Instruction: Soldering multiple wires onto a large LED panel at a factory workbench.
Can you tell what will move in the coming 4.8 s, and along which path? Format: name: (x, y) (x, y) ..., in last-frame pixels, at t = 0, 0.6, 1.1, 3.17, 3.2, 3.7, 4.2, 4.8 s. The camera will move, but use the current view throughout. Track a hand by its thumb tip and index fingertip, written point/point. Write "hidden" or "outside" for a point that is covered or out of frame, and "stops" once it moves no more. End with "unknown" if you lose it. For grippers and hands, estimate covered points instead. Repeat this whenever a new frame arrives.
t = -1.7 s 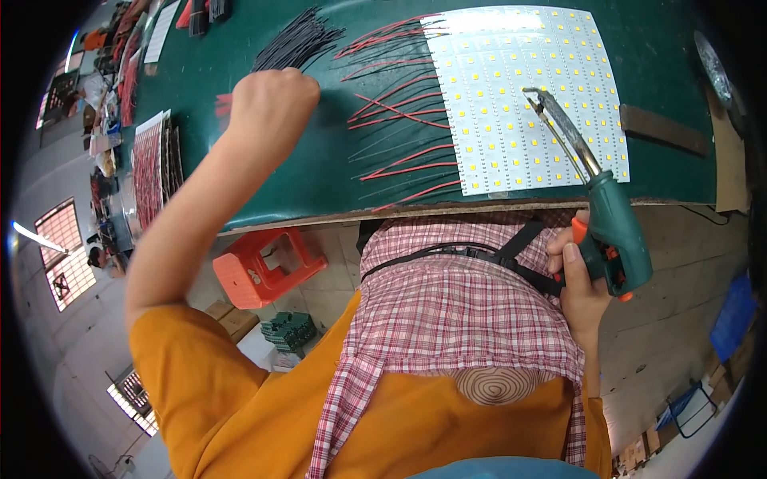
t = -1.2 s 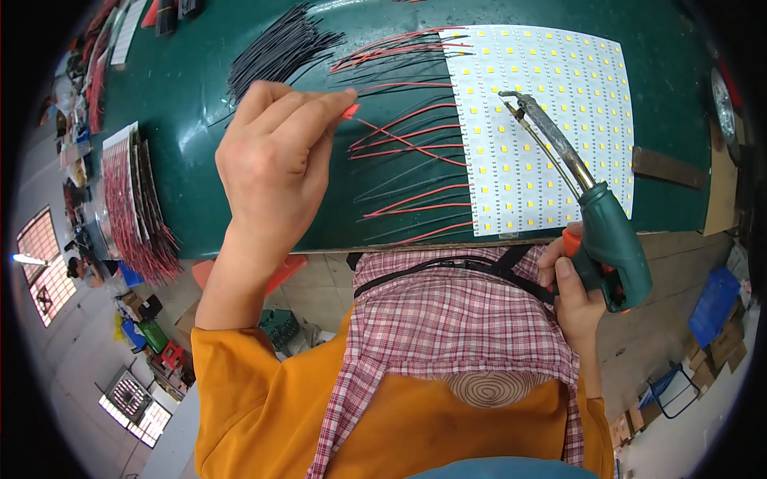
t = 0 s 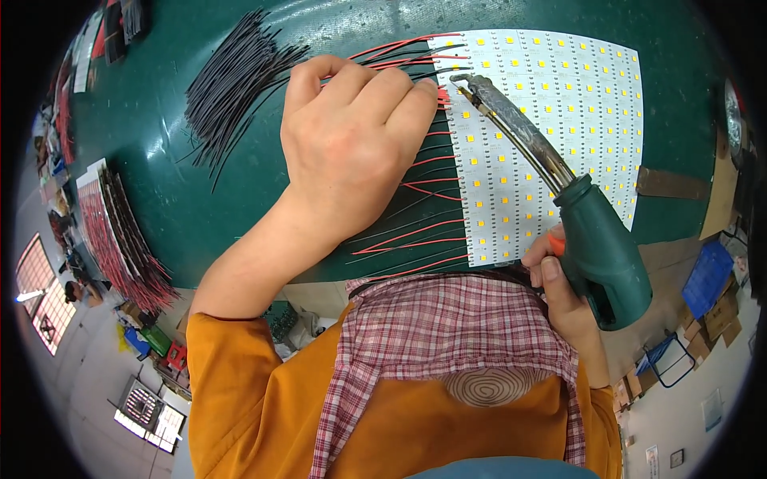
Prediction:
green soldering gun: (582, 206) (579, 208) (608, 203) (575, 242) (574, 241) (566, 242) (574, 235) (579, 240)
small bunch of red wires: (440, 97) (440, 98) (308, 53) (465, 163) (465, 157) (470, 157) (467, 141) (468, 152)
left hand: (407, 100)/(425, 87) (417, 104)/(422, 93) (289, 76)/(303, 59) (442, 166)/(454, 156) (441, 164)/(453, 154) (440, 161)/(461, 151) (437, 151)/(458, 140) (434, 156)/(459, 146)
right hand: (536, 262)/(541, 227) (531, 260)/(529, 247) (553, 259)/(566, 212) (536, 278)/(544, 239) (535, 278)/(543, 241) (534, 278)/(536, 259) (536, 277)/(541, 244) (538, 278)/(538, 260)

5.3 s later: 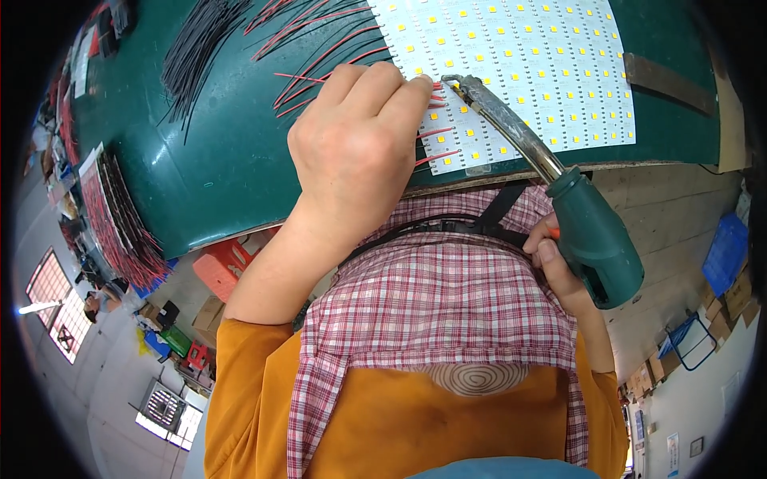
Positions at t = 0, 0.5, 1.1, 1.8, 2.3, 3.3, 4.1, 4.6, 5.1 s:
green soldering gun: (575, 198) (591, 202) (574, 192) (580, 185) (600, 187) (583, 192) (587, 181) (580, 182) (589, 178)
small bunch of red wires: (435, 93) (435, 95) (429, 82) (422, 74) (426, 79) (431, 68) (418, 62) (432, 57) (433, 62)
left hand: (403, 105)/(420, 86) (406, 109)/(420, 90) (396, 86)/(417, 74) (393, 79)/(406, 65) (394, 92)/(407, 71) (404, 91)/(415, 71) (396, 82)/(408, 63) (402, 80)/(418, 63) (406, 86)/(416, 69)
right hand: (533, 244)/(536, 228) (540, 246)/(543, 206) (533, 240)/(533, 228) (536, 239)/(541, 194) (541, 236)/(545, 202) (538, 243)/(540, 208) (539, 238)/(545, 188) (530, 237)/(529, 235) (540, 230)/(537, 229)

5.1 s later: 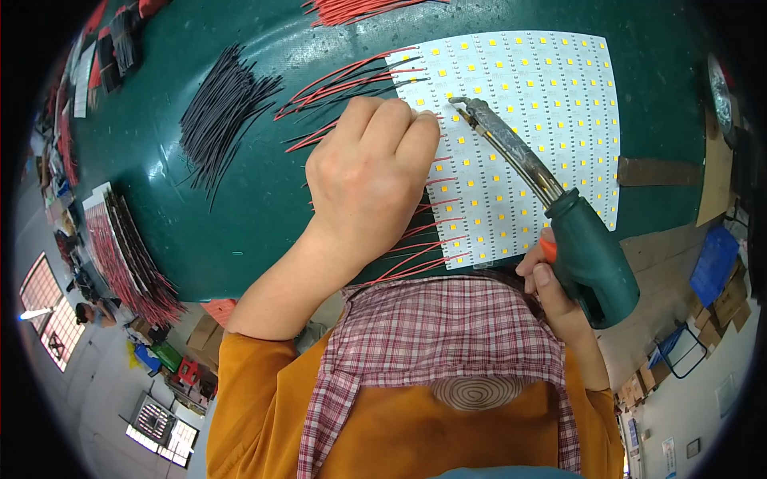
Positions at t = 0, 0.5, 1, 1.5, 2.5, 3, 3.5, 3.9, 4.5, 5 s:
green soldering gun: (573, 218) (572, 209) (591, 211) (624, 182) (606, 130) (603, 128) (604, 117) (600, 114) (597, 117) (596, 124)
small bunch of red wires: (439, 117) (430, 97) hidden hidden hidden hidden hidden hidden hidden hidden
small bunch of black wires: hidden hidden hidden hidden hidden hidden hidden hidden (242, 40) (242, 122)
left hand: (414, 139)/(424, 125) (400, 117)/(410, 104) (404, 122)/(414, 106) (405, 107)/(417, 96) (216, 53)/(216, 34) (245, 53)/(244, 53) (234, 50)/(238, 44) (236, 45)/(240, 40) (232, 59)/(232, 55) (264, 144)/(261, 142)
right hand: (528, 265)/(525, 263) (525, 264)/(522, 258) (539, 261)/(545, 225) (576, 230)/(580, 194) (567, 175)/(566, 139) (576, 167)/(572, 140) (576, 159)/(572, 130) (574, 159)/(570, 130) (568, 161)/(565, 131) (567, 169)/(564, 136)

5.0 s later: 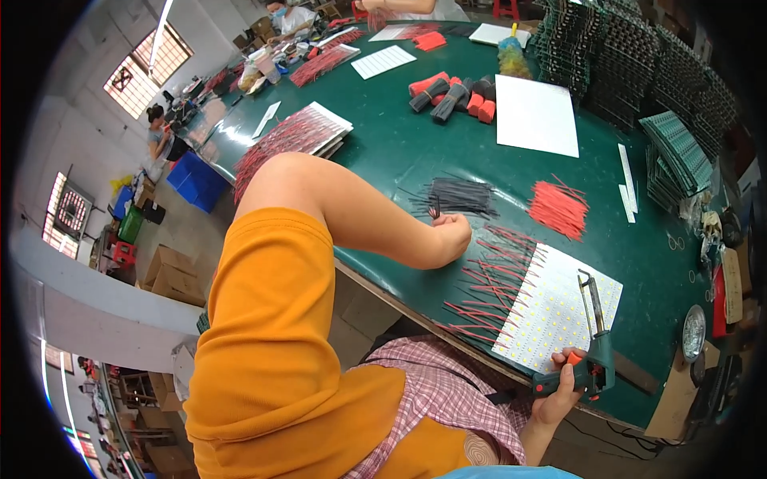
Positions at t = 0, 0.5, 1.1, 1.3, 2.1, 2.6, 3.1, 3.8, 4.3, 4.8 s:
green soldering gun: (599, 347) (597, 353) (584, 347) (586, 345) (596, 344) (675, 228) (634, 175) (631, 180) stops
small bunch of black wires: (436, 213) (423, 178) (444, 225) (442, 235) (469, 274) (539, 298) (533, 318) (538, 322) stops
left hand: (431, 235)/(431, 232) (425, 186)/(423, 182) (443, 217)/(449, 212) (438, 227)/(443, 221) (469, 257)/(473, 255) (543, 283)/(544, 290) (531, 318)/(536, 321) stops
right hand: (569, 367)/(578, 351) (562, 367)/(572, 355) (553, 367)/(563, 352) (555, 365)/(565, 349) (568, 368)/(572, 350) (662, 266)/(667, 251) (640, 208)/(645, 182) (636, 209)/(643, 187) stops

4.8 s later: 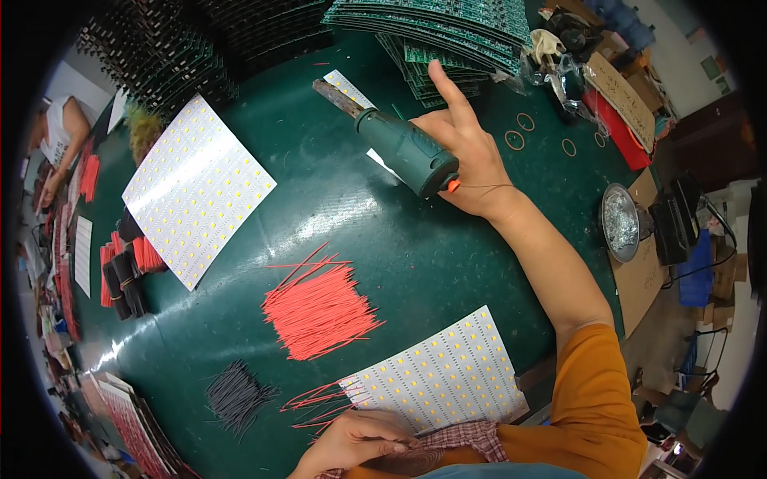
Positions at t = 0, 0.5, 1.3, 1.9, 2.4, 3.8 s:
green soldering gun: (383, 133) (423, 88) (500, 461) (490, 463) (455, 469) (514, 462)
small bunch of black wires: (415, 449) (404, 441) outside outside outside (417, 469)
left hand: (401, 452)/(410, 443) (415, 440)/(421, 437) outside/(462, 478) (459, 478)/(461, 478) outside (408, 472)/(412, 468)
right hand: (419, 164)/(409, 132) (453, 151)/(448, 99) outside/(477, 451) outside/(460, 464) outside outside/(488, 478)

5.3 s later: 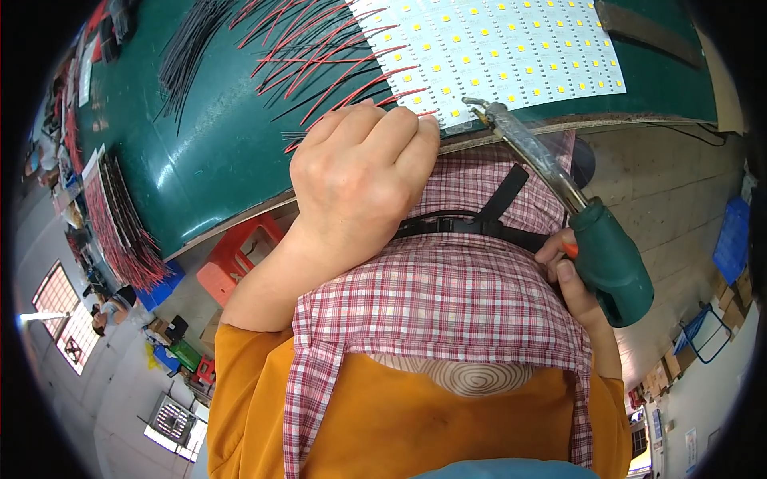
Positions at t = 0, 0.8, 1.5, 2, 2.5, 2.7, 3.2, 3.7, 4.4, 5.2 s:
green soldering gun: (598, 228) (579, 215) (578, 215) (579, 193) (570, 200) (593, 193) (577, 185) (593, 188) (579, 179) (579, 170)
small bunch of black wires: (439, 132) (431, 115) (432, 115) (413, 95) (418, 98) (418, 99) (407, 83) (409, 84) (406, 70) (389, 55)
left hand: (414, 139)/(422, 124) (404, 128)/(413, 103) (404, 132)/(413, 108) (378, 101)/(397, 84) (391, 111)/(400, 90) (392, 113)/(401, 92) (381, 97)/(390, 76) (381, 103)/(394, 80) (373, 87)/(392, 63) (362, 75)/(371, 55)
right hand: (546, 263)/(544, 246) (535, 256)/(535, 235) (541, 247)/(541, 233) (539, 241)/(533, 225) (537, 244)/(534, 220) (543, 245)/(544, 203) (537, 239)/(535, 208) (537, 241)/(530, 222) (536, 236)/(535, 210) (536, 228)/(528, 214)

